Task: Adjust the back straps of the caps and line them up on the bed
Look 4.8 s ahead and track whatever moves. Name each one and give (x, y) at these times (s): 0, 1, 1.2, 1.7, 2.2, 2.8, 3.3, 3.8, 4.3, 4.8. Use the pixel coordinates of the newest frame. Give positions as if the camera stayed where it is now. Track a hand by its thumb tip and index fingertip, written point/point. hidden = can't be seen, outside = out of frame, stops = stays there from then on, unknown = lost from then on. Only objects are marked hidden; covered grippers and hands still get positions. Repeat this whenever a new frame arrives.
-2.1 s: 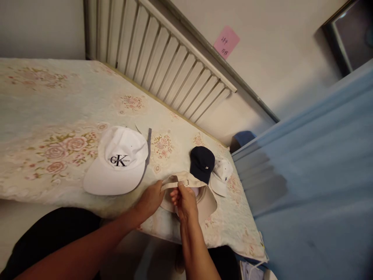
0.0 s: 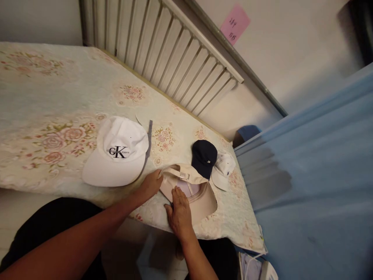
beige baseball cap: (190, 190) (188, 189) (188, 189) (187, 189) (186, 188) (191, 186) (189, 183) (188, 205) (182, 209) (175, 200)
right hand: (168, 206)/(172, 189) (160, 201)/(169, 183) (158, 201)/(168, 183) (154, 196)/(166, 177) (156, 193)/(165, 176) (168, 186)/(168, 175) (185, 192)/(187, 183) (207, 185)/(196, 179) (210, 184)/(189, 180) (202, 191)/(185, 188)

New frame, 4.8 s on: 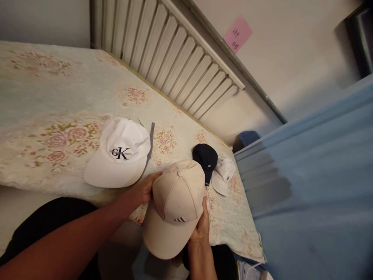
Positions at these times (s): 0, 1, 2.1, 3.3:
beige baseball cap: (176, 204) (178, 192) stops
left hand: (171, 175)/(177, 179) (166, 173)/(173, 172) (163, 164)/(167, 160) (165, 190)/(175, 180)
right hand: (203, 195)/(186, 191) (193, 205)/(188, 201) stops

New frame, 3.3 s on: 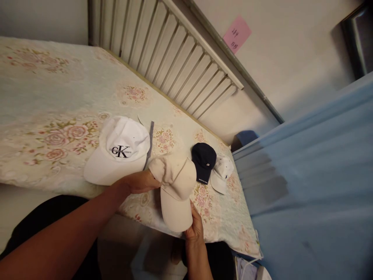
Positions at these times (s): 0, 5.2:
beige baseball cap: (175, 187) (168, 193)
left hand: (165, 188)/(175, 178) (158, 176)/(162, 173)

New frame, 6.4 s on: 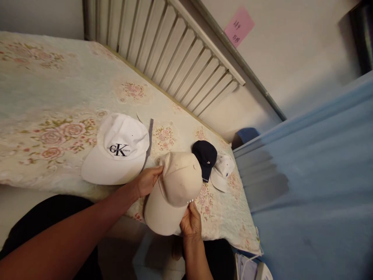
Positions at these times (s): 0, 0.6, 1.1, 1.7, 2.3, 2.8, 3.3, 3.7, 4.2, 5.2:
beige baseball cap: (175, 191) (173, 197) (172, 199) (171, 200) (171, 201) (171, 201) (170, 199) (170, 196) (175, 193) (174, 193)
left hand: (166, 169)/(173, 171) (168, 170)/(175, 172) (168, 170)/(174, 169) (169, 172)/(175, 169) (168, 172)/(174, 171) (168, 171)/(174, 170) (167, 170)/(172, 168) (165, 166)/(169, 164) (170, 178)/(178, 170) (171, 181)/(177, 169)
right hand: (190, 201)/(189, 194) (193, 201)/(189, 195) (193, 201)/(189, 195) (193, 200)/(189, 196) (194, 201)/(190, 195) (197, 199)/(193, 195) (197, 199)/(191, 194) (184, 210)/(182, 202) (186, 205)/(186, 200) (184, 204)/(184, 199)

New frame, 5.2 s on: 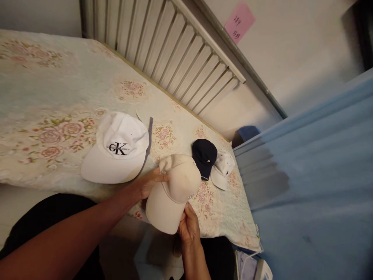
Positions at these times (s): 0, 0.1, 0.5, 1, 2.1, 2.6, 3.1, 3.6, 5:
left hand: (171, 179)/(177, 167) (171, 179)/(178, 168) (171, 178)/(177, 167) (169, 172)/(175, 163) (169, 174)/(174, 162) (169, 171)/(174, 163) (169, 173)/(175, 164) stops

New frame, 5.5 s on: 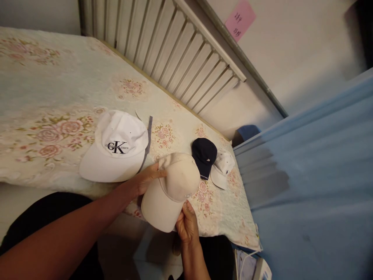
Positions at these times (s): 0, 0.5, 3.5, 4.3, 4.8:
beige baseball cap: (172, 190) (170, 191) (170, 191) (186, 212) (190, 216)
left hand: (169, 174)/(175, 161) (166, 176)/(171, 166) (157, 184)/(161, 177) (180, 202)/(184, 189) (192, 208)/(194, 193)
right hand: (182, 202)/(183, 196) (183, 203)/(183, 196) (234, 242)/(228, 228) (199, 225)/(191, 219) (198, 229)/(190, 222)

